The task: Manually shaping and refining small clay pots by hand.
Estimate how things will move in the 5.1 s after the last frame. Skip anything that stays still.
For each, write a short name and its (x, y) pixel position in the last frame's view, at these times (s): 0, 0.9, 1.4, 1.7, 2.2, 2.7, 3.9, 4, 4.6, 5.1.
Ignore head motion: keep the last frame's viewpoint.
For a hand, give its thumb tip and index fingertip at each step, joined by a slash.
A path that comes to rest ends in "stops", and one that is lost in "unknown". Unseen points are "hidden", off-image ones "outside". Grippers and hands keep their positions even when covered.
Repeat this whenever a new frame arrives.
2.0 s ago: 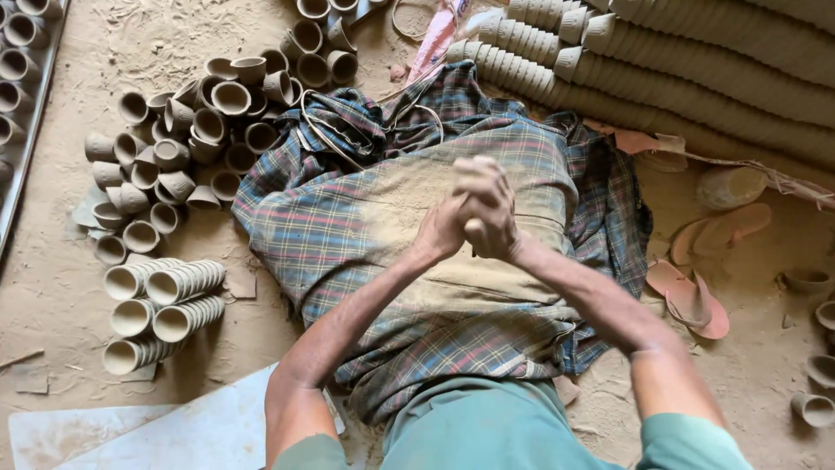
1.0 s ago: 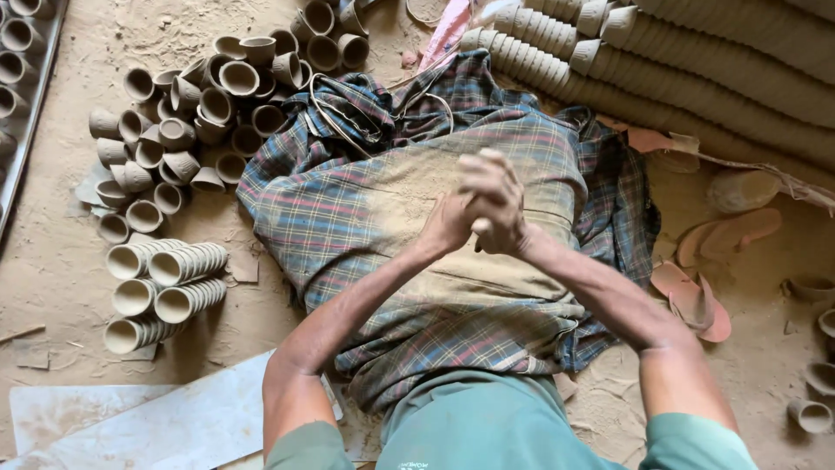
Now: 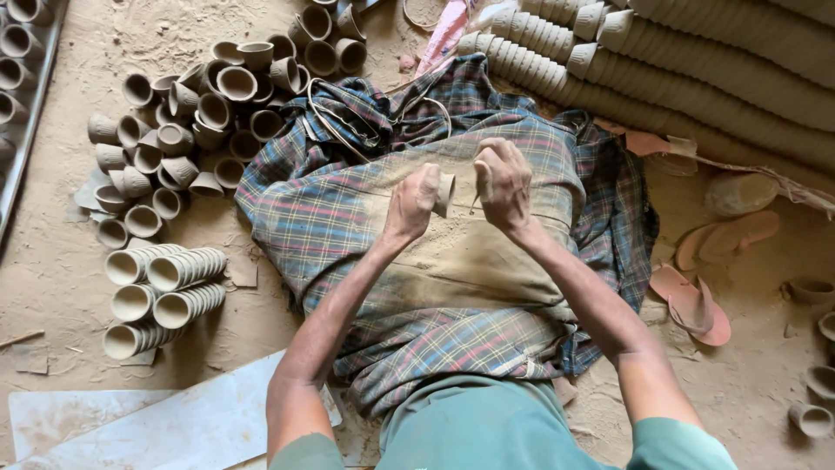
small ribbed clay cup: (442, 195) (475, 196) (460, 177) (460, 181) (468, 186) (463, 174) (456, 169) (457, 169) (458, 173) (467, 184)
clay-stained smoothing scrap: (481, 181) (503, 203) (501, 196) (501, 185) (503, 184) (496, 173) (494, 170) (494, 170) (494, 172) (496, 184)
left hand: (433, 167)/(437, 188) (481, 212)/(470, 179) (463, 189)/(462, 166) (443, 175)/(458, 174) (455, 180)/(470, 181) (459, 174)/(463, 162) (461, 180)/(450, 149) (461, 179)/(450, 149) (462, 181)/(452, 150) (475, 203)/(457, 164)
right hand: (496, 156)/(483, 173) (515, 148)/(498, 170) (529, 143)/(505, 155) (528, 127)/(505, 141) (526, 131)/(504, 147) (507, 153)/(473, 123) (507, 143)/(471, 119) (508, 142)/(472, 120) (508, 141)/(470, 121) (507, 151)/(469, 132)

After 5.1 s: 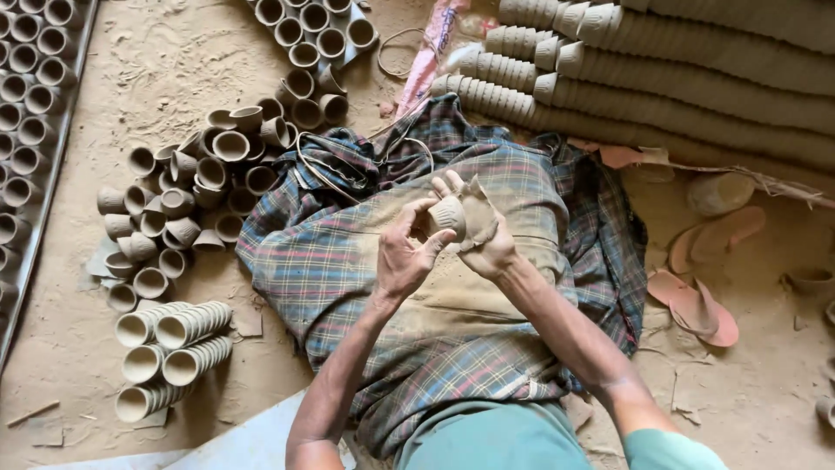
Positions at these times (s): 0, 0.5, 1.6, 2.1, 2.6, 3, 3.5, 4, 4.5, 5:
small ribbed clay cup: (447, 218) (460, 206) (454, 206) (453, 205) (449, 207) (452, 211) (449, 209) (460, 214) stops
clay-stained smoothing scrap: (476, 217) (474, 194) (470, 202) (472, 208) (467, 213) (471, 217) (471, 220) (481, 225) (474, 229) (479, 232)
left hand: (456, 234)/(437, 200) (465, 220)/(448, 187) (460, 218)/(444, 188) (458, 216)/(444, 187) (455, 216)/(442, 189) (455, 218)/(444, 193) (453, 221)/(437, 195) (466, 224)/(447, 192) (463, 226)/(462, 199) (471, 230)/(456, 196)
right hand: (483, 186)/(447, 173) (477, 178)/(441, 166) (475, 183)/(450, 159) (478, 181)/(453, 153) (474, 182)/(450, 156) (477, 185)/(450, 160) (487, 179)/(448, 164) (488, 191)/(462, 161) (487, 217)/(460, 164) (494, 202)/(469, 167)

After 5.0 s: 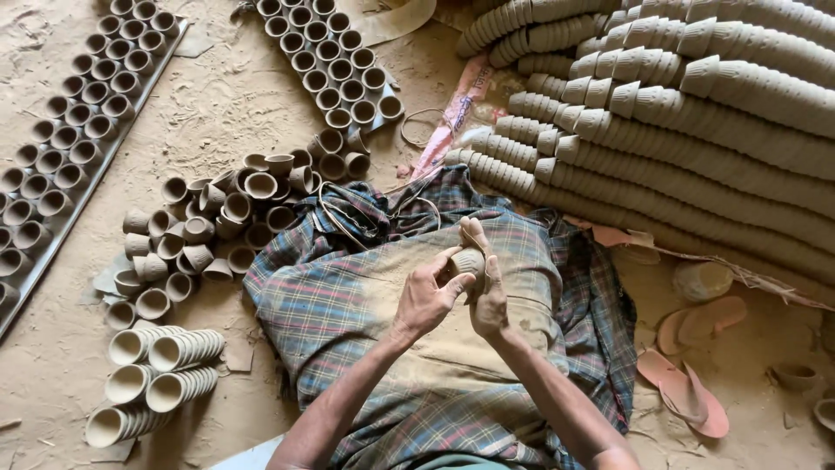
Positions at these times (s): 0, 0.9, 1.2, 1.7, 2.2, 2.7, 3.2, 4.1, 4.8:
small ribbed clay cup: (467, 266) (476, 274) (479, 280) (481, 289) (490, 266) (477, 270) (469, 262) (486, 271) (487, 261)
clay-stained smoothing scrap: (480, 281) (489, 283) (493, 287) (491, 285) (504, 271) (486, 269) (481, 270) (500, 279) (498, 275)
left hand: (473, 279)/(461, 247) (481, 293)/(469, 249) (476, 295)/(482, 258) (487, 283)/(485, 280) (476, 279)/(494, 251) (475, 258)/(482, 265) (461, 253)/(474, 263) (469, 279)/(490, 257) (486, 266)/(479, 244)
right hand: (495, 255)/(474, 223) (497, 267)/(478, 229) (502, 263)/(479, 233) (505, 277)/(492, 238) (514, 249)/(492, 225) (509, 255)/(483, 219) (486, 256)/(476, 218) (512, 252)/(485, 227) (512, 258)/(494, 223)

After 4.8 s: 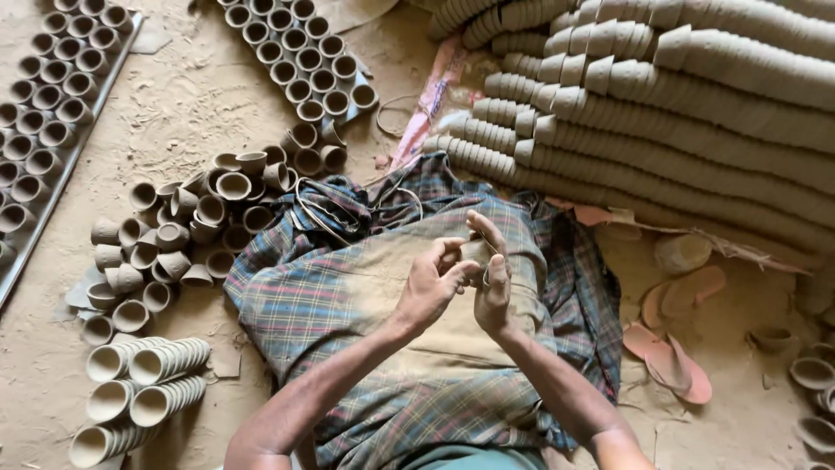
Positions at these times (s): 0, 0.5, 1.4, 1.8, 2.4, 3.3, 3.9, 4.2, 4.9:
small ribbed clay cup: (475, 260) (481, 257) (480, 267) (482, 273) (484, 269) (485, 272) (489, 276) (486, 278) (493, 275)
clay-stained smoothing scrap: (487, 274) (495, 266) (494, 284) (498, 283) (499, 280) (502, 281) (504, 284) (498, 286) (508, 289)
left hand: (474, 265)/(466, 242) (472, 272)/(473, 242) (482, 286)/(470, 244) (477, 287)/(470, 254) (468, 285)/(490, 262) (485, 285)/(467, 253) (474, 291)/(486, 264) (486, 282)/(484, 262) (485, 289)/(470, 256)
right hand: (500, 256)/(479, 221) (507, 236)/(479, 212) (501, 264)/(485, 223) (508, 259)/(489, 225) (506, 252)/(484, 223) (511, 258)/(492, 225) (510, 256)/(484, 229) (508, 275)/(493, 234) (517, 264)/(500, 228)

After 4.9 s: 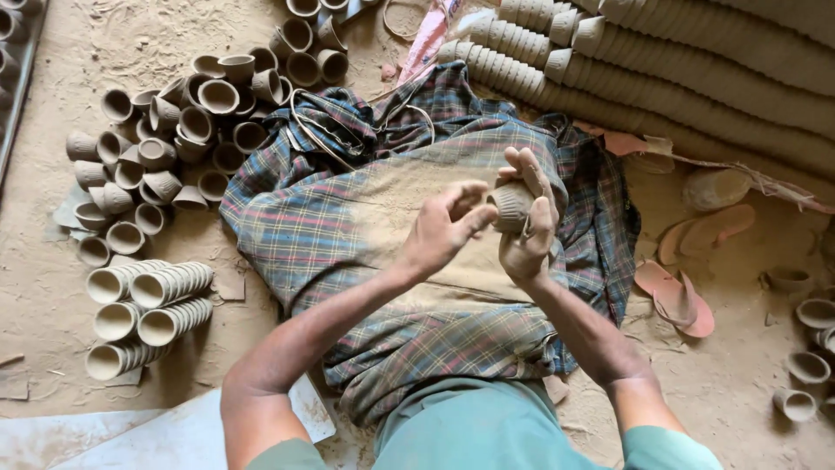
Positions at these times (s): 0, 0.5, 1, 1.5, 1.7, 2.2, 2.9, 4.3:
small ribbed clay cup: (510, 208) (498, 210) (495, 198) (491, 193) (494, 192) (490, 206) (446, 188) (421, 217)
clay-stained smoothing scrap: (526, 225) (516, 218) (511, 214) (507, 207) (510, 204) (506, 219) (489, 198) (458, 217)
left hand: (499, 222)/(485, 182) (475, 221)/(505, 200) (496, 222)/(497, 178) (493, 205)/(486, 169) (479, 208)/(497, 185) (493, 219)/(483, 184) (431, 190)/(441, 168) (407, 188)/(434, 209)
right hand: (540, 197)/(525, 152) (528, 188)/(499, 155) (524, 184)/(502, 142) (522, 181)/(505, 139) (523, 176)/(496, 140) (518, 189)/(497, 148) (551, 164)/(481, 157) (444, 231)/(424, 220)

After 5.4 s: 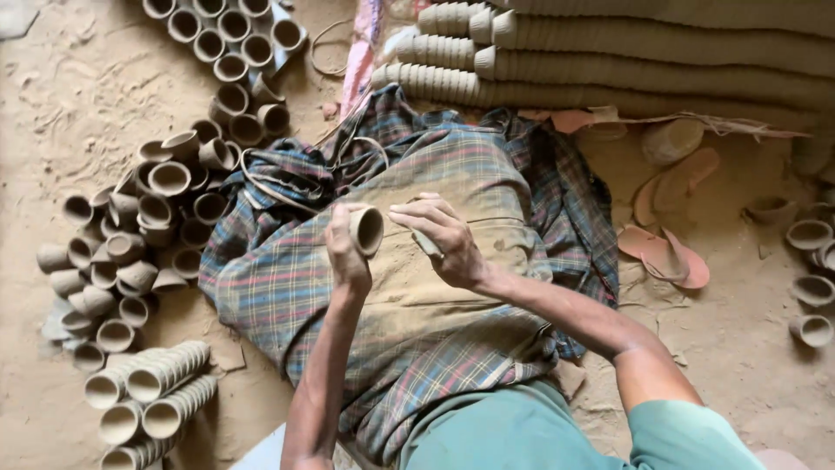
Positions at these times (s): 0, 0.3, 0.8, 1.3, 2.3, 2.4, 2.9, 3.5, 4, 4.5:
small ribbed clay cup: (364, 231) (366, 230) (368, 227) (376, 217) (370, 216) (370, 220) (367, 214) (362, 206) (367, 207) (366, 193)
clay-stained smoothing scrap: (425, 242) (420, 242) (412, 243) (403, 243) (400, 236) (403, 243) (405, 205) (400, 231) (405, 223) (391, 231)
left hand: (342, 206)/(370, 212) (346, 208)/(373, 210) (352, 202)/(378, 208) (362, 200)/(376, 197) (372, 208)/(372, 194) (372, 203)/(369, 195) (339, 185)/(369, 190) (349, 197)/(367, 183) (353, 203)/(366, 186) (352, 173)/(371, 177)
right hand: (407, 231)/(392, 214) (388, 251)/(373, 244) (391, 244)/(384, 239) (387, 239)/(382, 233) (394, 213)/(381, 225) (403, 200)/(381, 209) (396, 217)/(376, 211) (386, 219)/(379, 213) (386, 215)/(373, 213) (378, 223)/(374, 211)

